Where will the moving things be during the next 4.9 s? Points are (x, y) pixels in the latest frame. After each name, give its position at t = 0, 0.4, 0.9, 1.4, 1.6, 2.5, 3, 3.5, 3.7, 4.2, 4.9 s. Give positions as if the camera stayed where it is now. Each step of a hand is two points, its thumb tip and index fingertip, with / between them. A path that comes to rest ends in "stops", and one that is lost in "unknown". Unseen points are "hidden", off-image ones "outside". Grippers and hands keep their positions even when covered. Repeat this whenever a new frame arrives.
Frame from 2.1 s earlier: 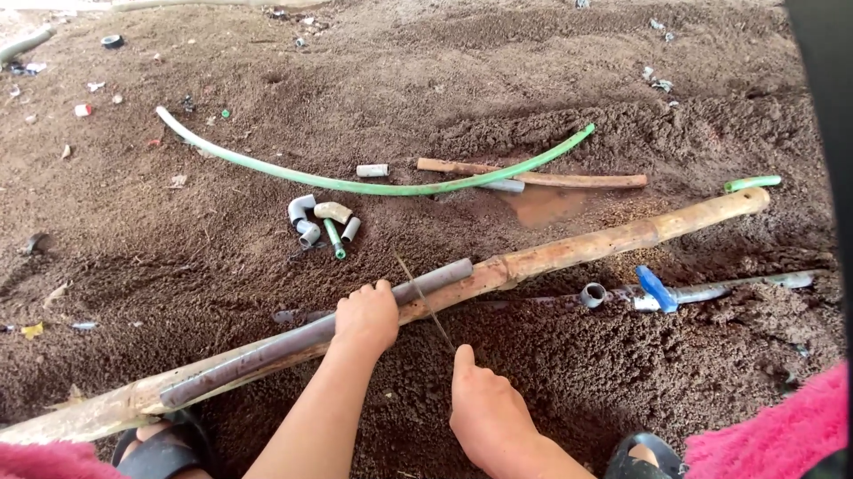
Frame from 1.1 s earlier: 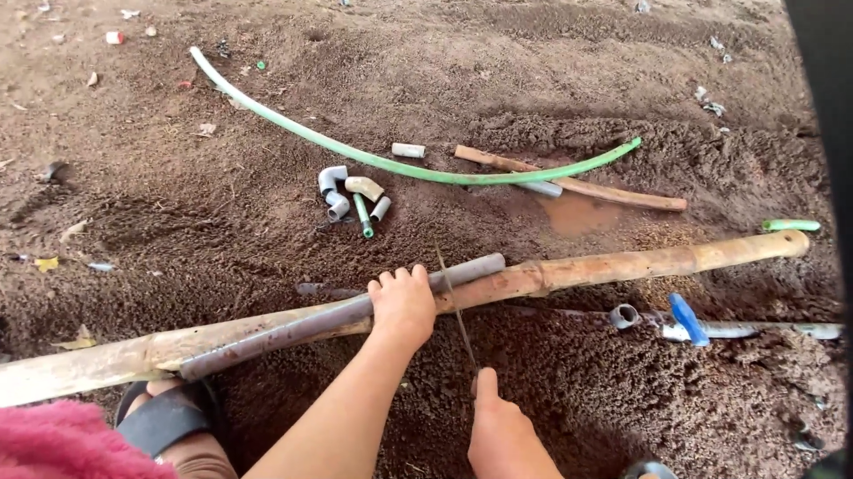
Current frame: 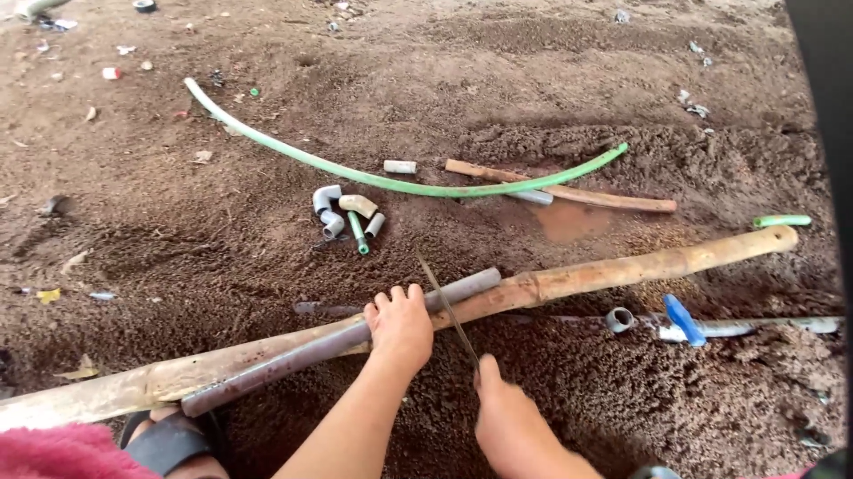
thin saw blade with black handle: (460, 331) (470, 318) (471, 337) (480, 345) (480, 347) (450, 308) (449, 305) (454, 311) (453, 306) (451, 302) (483, 349)
right hand: (492, 407)/(482, 392) (472, 332)/(449, 335) (486, 378)/(482, 385) (501, 396)/(510, 403) (525, 423)/(519, 424) (472, 352)/(469, 345) (463, 337)/(463, 339) (486, 367)/(478, 359) (472, 347)/(472, 347) (473, 344)/(468, 345) (513, 411)/(508, 416)

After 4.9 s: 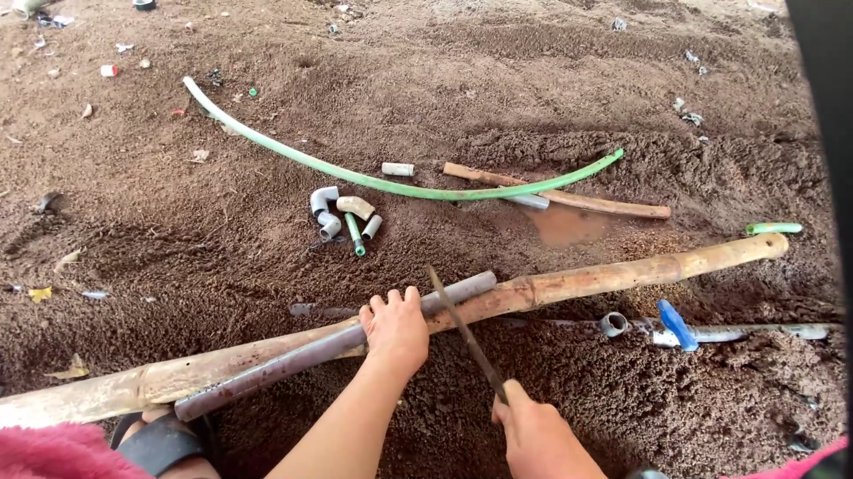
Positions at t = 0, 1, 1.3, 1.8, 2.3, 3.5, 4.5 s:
thin saw blade with black handle: (476, 350) (462, 334) (450, 316) (479, 352) (467, 324) (469, 350) (464, 342)
right hand: (505, 411)/(500, 417) (482, 386)/(484, 399) (462, 350)/(459, 368) (509, 415)/(507, 415) (484, 367)/(491, 378) (494, 414)/(495, 415) (485, 401)/(489, 405)

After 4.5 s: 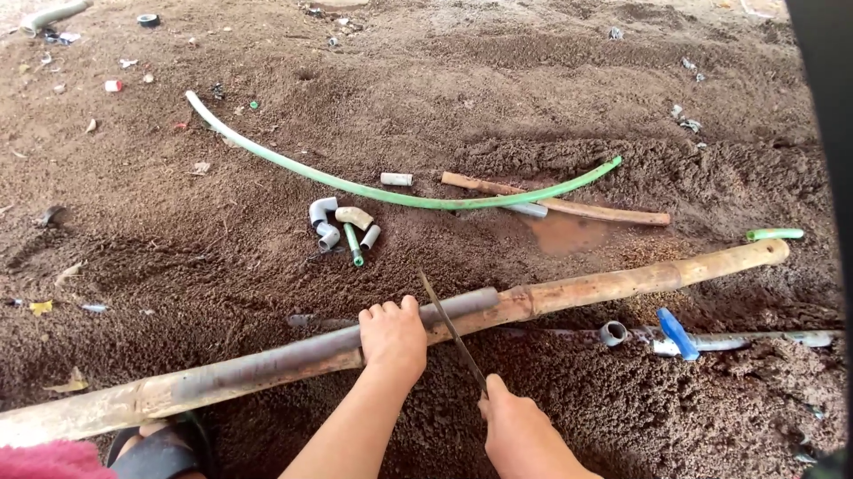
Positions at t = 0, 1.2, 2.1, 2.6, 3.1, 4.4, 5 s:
thin saw blade with black handle: (464, 350) (466, 351) (469, 352) (457, 336) (446, 318) (453, 350) (456, 348)
right hand: (486, 411)/(490, 414) (498, 415)/(494, 411) (492, 411)/(496, 416) (486, 395)/(482, 398) (467, 358)/(466, 367) (491, 419)/(484, 417) (493, 415)/(483, 407)

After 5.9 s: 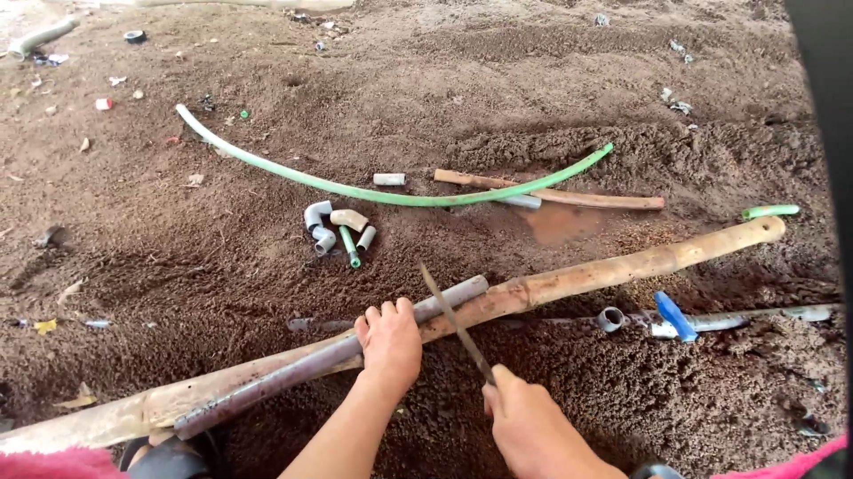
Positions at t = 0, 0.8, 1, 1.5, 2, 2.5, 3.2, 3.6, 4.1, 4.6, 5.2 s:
thin saw blade with black handle: (468, 342) (437, 309) (437, 310) (435, 306) (438, 312) (432, 299) (449, 320) (438, 302) (435, 304) (466, 329) (435, 304)
right hand: (492, 391)/(491, 415) (461, 348)/(458, 338) (450, 339)/(450, 349) (448, 335)/(449, 346) (452, 350)/(457, 357) (455, 340)/(448, 337) (473, 382)/(479, 382) (462, 344)/(458, 335) (456, 341)/(454, 340) (494, 384)/(498, 396) (450, 336)/(453, 345)

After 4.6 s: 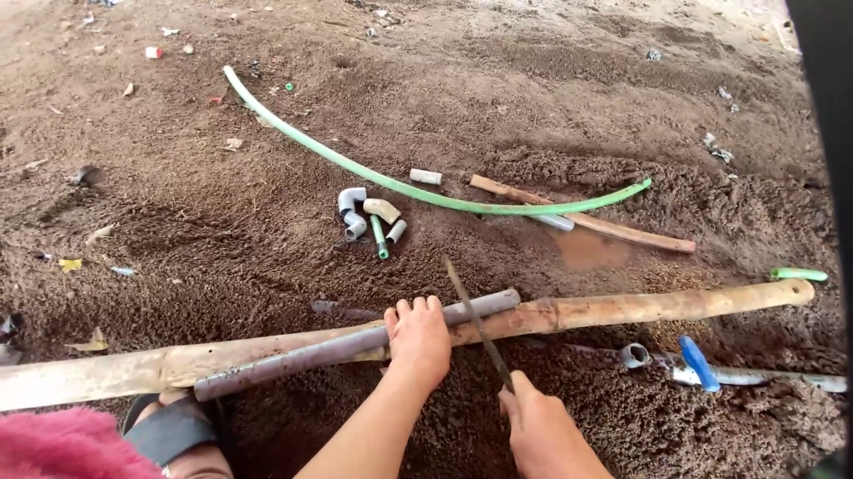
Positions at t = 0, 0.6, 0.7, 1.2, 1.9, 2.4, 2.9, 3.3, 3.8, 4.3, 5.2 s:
thin saw blade with black handle: (486, 341) (460, 311) (460, 324) (461, 325) (467, 340) (469, 329) (472, 333) (475, 347) (474, 339) (463, 313) (463, 317)
right hand: (507, 401)/(509, 413) (470, 345)/(470, 355) (478, 378)/(481, 376) (474, 375)/(476, 372) (481, 400)/(487, 395) (484, 389)/(490, 378) (483, 395)/(488, 389) (487, 414)/(490, 412) (488, 391)/(487, 404) (472, 348)/(472, 358) (475, 362)/(476, 358)

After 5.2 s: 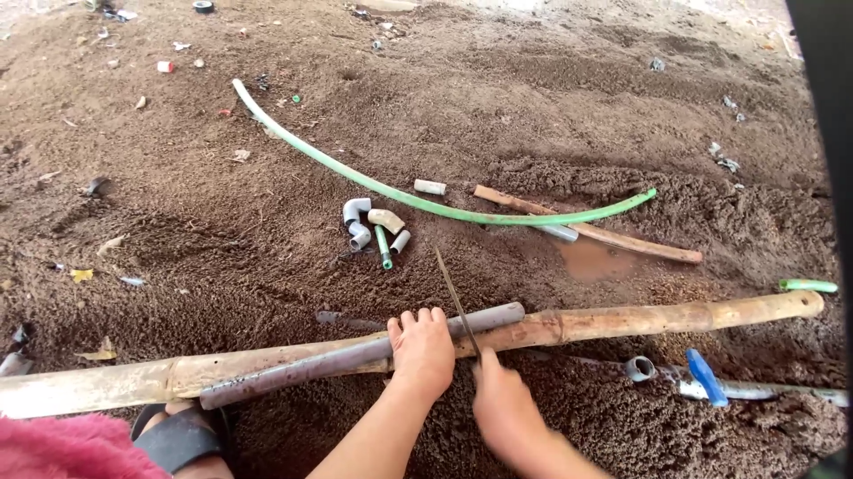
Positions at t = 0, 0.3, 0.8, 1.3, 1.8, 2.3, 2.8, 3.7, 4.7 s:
thin saw blade with black handle: (468, 327) (476, 358) (476, 354) (478, 354) (478, 353) (475, 330) (498, 346) (511, 386) (490, 371)
left hand: (433, 352)/(431, 323) (429, 352)/(429, 320) (430, 355)/(432, 323) (432, 350)/(435, 322) (433, 347)/(434, 321) (435, 351)/(433, 322) (437, 334)/(429, 313) (441, 351)/(430, 326) (436, 345)/(429, 329)
right hand: (480, 373)/(481, 369) (486, 423)/(492, 413) (489, 419)/(500, 395) (491, 421)/(501, 397) (489, 419)/(501, 398) (484, 358)/(485, 380) (511, 400)/(496, 417) (515, 410)/(502, 442) (510, 428)/(512, 444)

